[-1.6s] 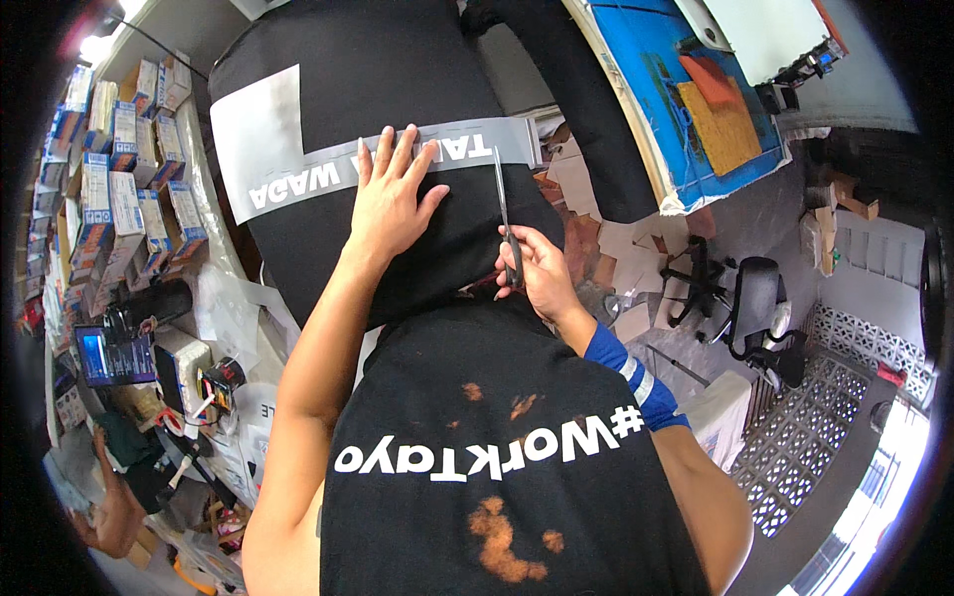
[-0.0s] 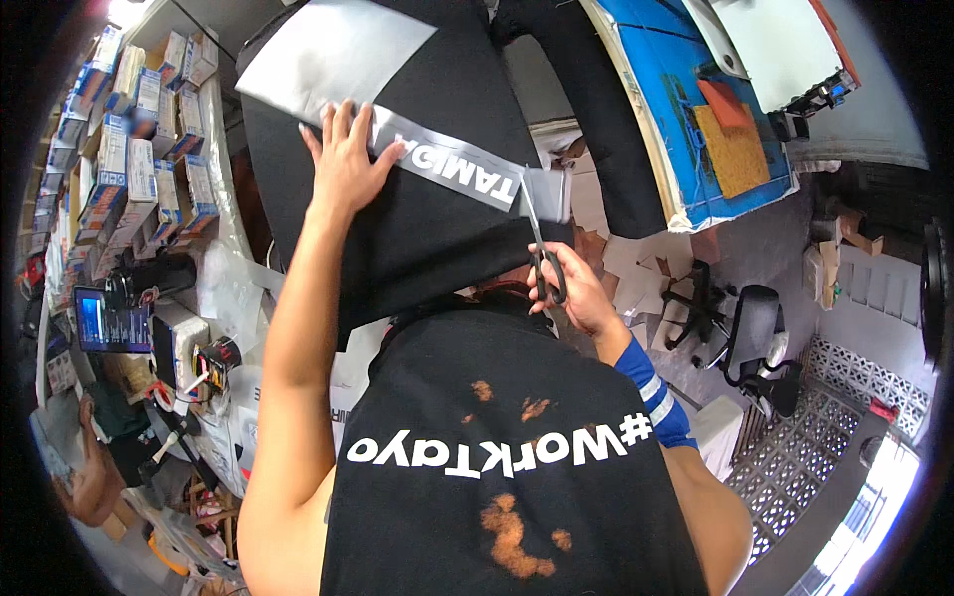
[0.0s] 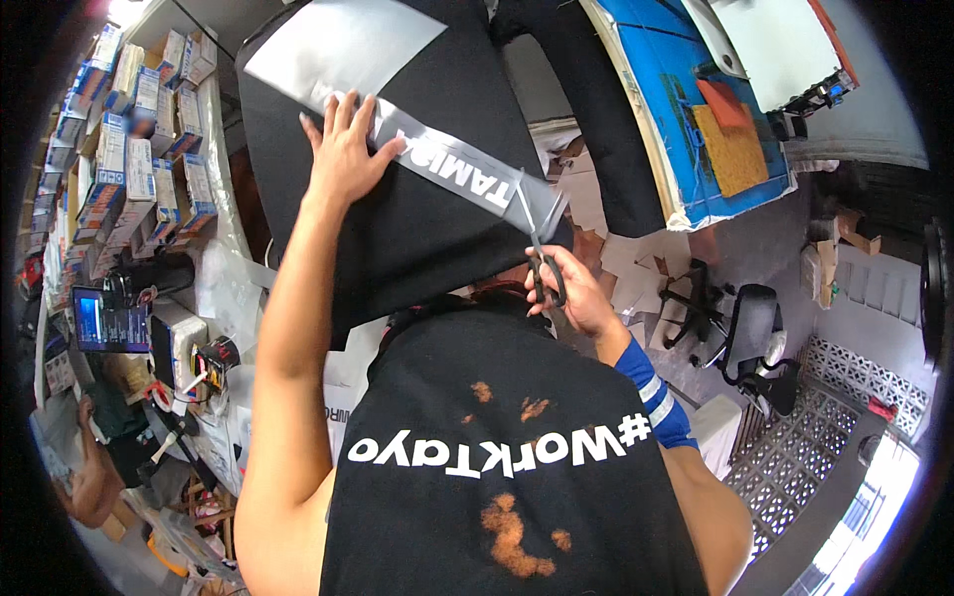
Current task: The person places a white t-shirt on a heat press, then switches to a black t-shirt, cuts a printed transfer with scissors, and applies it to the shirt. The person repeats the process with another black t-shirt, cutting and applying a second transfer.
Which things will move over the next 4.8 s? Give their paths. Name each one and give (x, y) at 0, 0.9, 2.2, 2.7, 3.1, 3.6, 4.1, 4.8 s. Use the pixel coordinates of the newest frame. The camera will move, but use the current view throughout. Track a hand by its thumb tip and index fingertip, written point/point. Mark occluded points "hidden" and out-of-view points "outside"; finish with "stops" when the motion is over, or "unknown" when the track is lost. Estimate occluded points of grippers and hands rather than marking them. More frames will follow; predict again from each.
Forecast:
black-handled scissors: (538, 247) (494, 282) (493, 269) (491, 268) (484, 252) (477, 230) (461, 197) (434, 157)
lettered transfer strip: (402, 140) (424, 146) (416, 156) (410, 158) (408, 163) (411, 175) (416, 192) (411, 222)
gray transfer film sheet: (355, 45) hidden (456, 108) (441, 107) (431, 112) (424, 110) (417, 114) (401, 118)
left hand: (397, 142)/(367, 99) (449, 237)/(452, 217) (453, 240)/(461, 229) (454, 251)/(460, 238) (458, 258)/(462, 249) (464, 274)/(468, 265) (461, 300)/(470, 288) (456, 334)/(463, 326)
right hand: (535, 265)/(524, 251) (497, 301)/(488, 279) (484, 277)/(479, 255) (477, 272)/(474, 251) (480, 253)/(466, 238) (469, 234)/(462, 217) (455, 204)/(448, 200) (423, 166)/(423, 164)

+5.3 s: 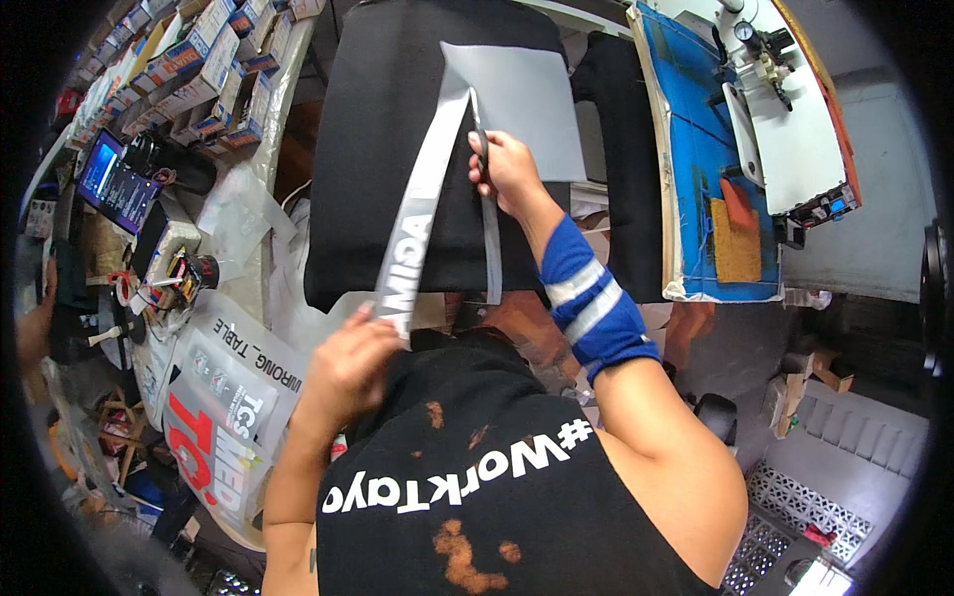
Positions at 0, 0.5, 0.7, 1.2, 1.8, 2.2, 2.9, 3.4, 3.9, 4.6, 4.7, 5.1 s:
black-handled scissors: (480, 137) (479, 218) (457, 235) (477, 210) (439, 215) (438, 214) (488, 195) (597, 148) (588, 106) (445, 192) (453, 184) (542, 164)
lettered transfer strip: (422, 201) (352, 162) (355, 158) (360, 153) (355, 176) (355, 177) (363, 184) (369, 183) (342, 347) (250, 236) (288, 204) (396, 72)
gray transfer film sheet: (525, 107) (506, 169) (473, 167) (489, 147) (481, 148) (481, 148) (481, 148) (462, 196) (319, 228) (239, 210) stops
left hand: (375, 348)/(386, 337) (427, 201)/(426, 163) (415, 190)/(422, 156) (399, 154)/(407, 136) (391, 168)/(404, 149) (390, 170)/(404, 150) (400, 184)/(411, 158) (435, 227)/(435, 198) (309, 287)/(316, 291) (242, 224)/(244, 215) (270, 160)/(270, 155) (404, 4)/outside
right hand: (471, 140)/(468, 144) (469, 219)/(469, 214) (456, 246)/(452, 237) (476, 218)/(467, 214) (439, 226)/(434, 220) (433, 226)/(431, 219) (487, 213)/(485, 183) (580, 169)/(589, 147) (572, 128)/(581, 106) (435, 225)/(440, 183) (450, 209)/(460, 167) (524, 184)/(535, 162)

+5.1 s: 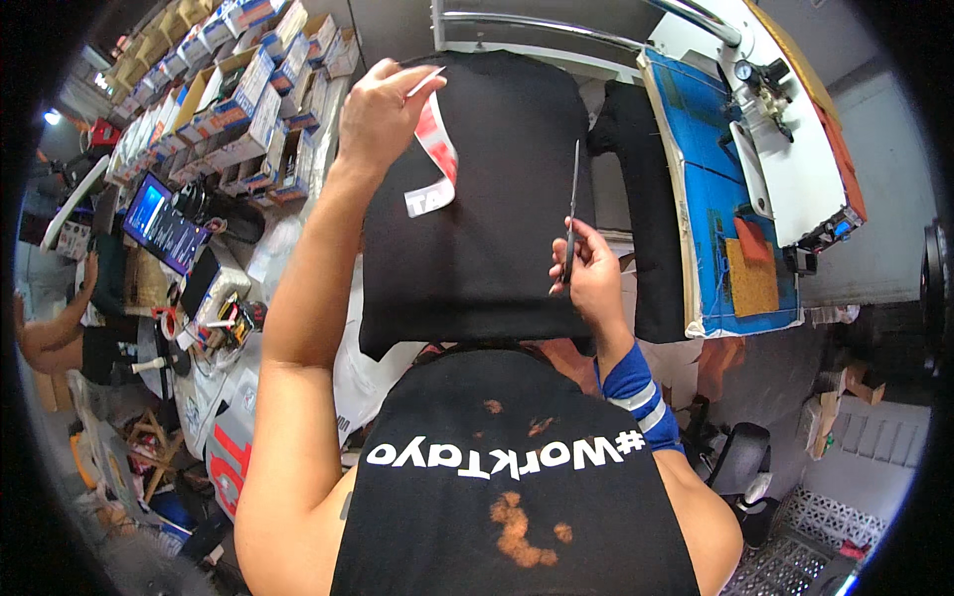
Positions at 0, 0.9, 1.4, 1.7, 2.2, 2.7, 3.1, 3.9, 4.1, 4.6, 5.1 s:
black-handled scissors: (571, 223) (545, 328) (504, 310) (502, 308) (504, 306) (506, 299) (505, 295) (505, 285) (508, 274) (509, 256) (510, 239)
lettered transfer strip: (440, 149) (465, 185) (473, 186) (474, 189) (474, 185) (478, 189) (477, 191) (478, 186) (480, 191) (480, 200) (483, 209)
left hand: (442, 85)/(441, 73) (452, 267)/(460, 246) (481, 263)/(483, 244) (479, 261)/(486, 251) (478, 262)/(485, 252) (480, 267)/(488, 257) (479, 269)/(488, 258) (478, 272)/(490, 261) (480, 278)/(492, 267) (482, 287)/(491, 273) (486, 299)/(497, 287)
right hand: (556, 243)/(565, 221) (541, 349)/(543, 322) (499, 330)/(500, 305) (495, 323)/(498, 301) (493, 319)/(499, 300) (495, 308)/(499, 291) (496, 304)/(498, 289) (495, 283)/(497, 269) (503, 269)/(498, 255) (499, 255)/(499, 241) (499, 235)/(497, 226)

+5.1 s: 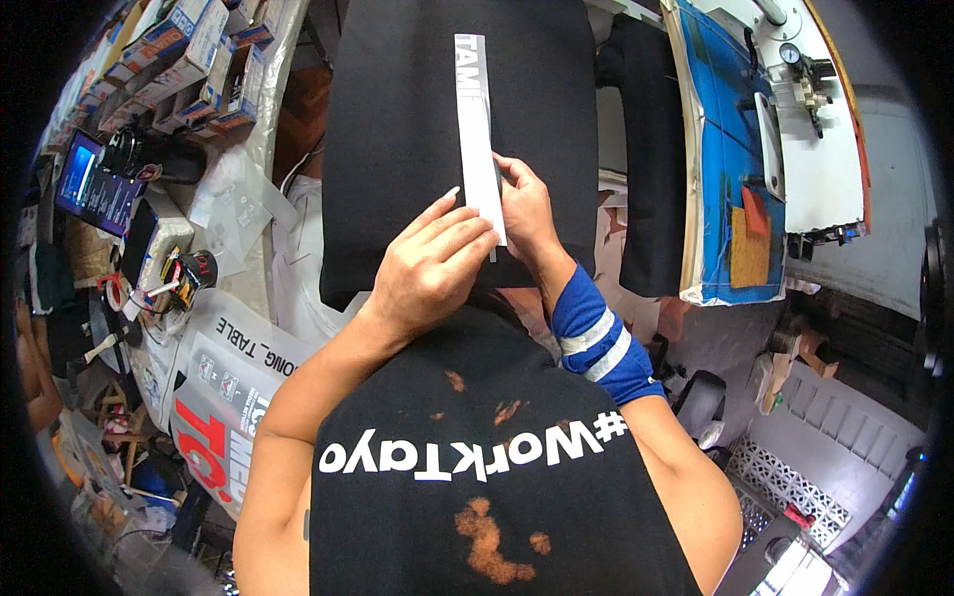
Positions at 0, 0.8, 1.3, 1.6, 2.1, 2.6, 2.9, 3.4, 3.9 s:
black-handled scissors: (499, 171) (498, 166) (497, 149) (499, 133) (500, 123) (600, 79) (891, 152) hidden hidden
lettered transfer strip: (477, 137) (477, 144) (478, 153) (478, 164) (477, 171) (458, 155) (461, 142) (454, 179) (451, 188)
thin gray film offcut: hidden hidden hidden hidden hidden (494, 170) (487, 149) (275, 262) hidden
left hand: (478, 248)/(493, 236) (476, 260)/(493, 249) (477, 278)/(493, 263) (475, 291)/(489, 278) (468, 299)/(484, 284) (481, 264)/(481, 235) (473, 227)/(482, 212) (313, 298)/(304, 285) (443, 250)/(434, 207)
right hand: (487, 166)/(484, 154) (486, 163)/(481, 156) (485, 147)/(480, 144) (487, 133)/(483, 126) (490, 119)/(484, 116) (599, 100)/(605, 85) (883, 168)/(890, 168) (695, 122)/(704, 105) (454, 243)/(451, 193)

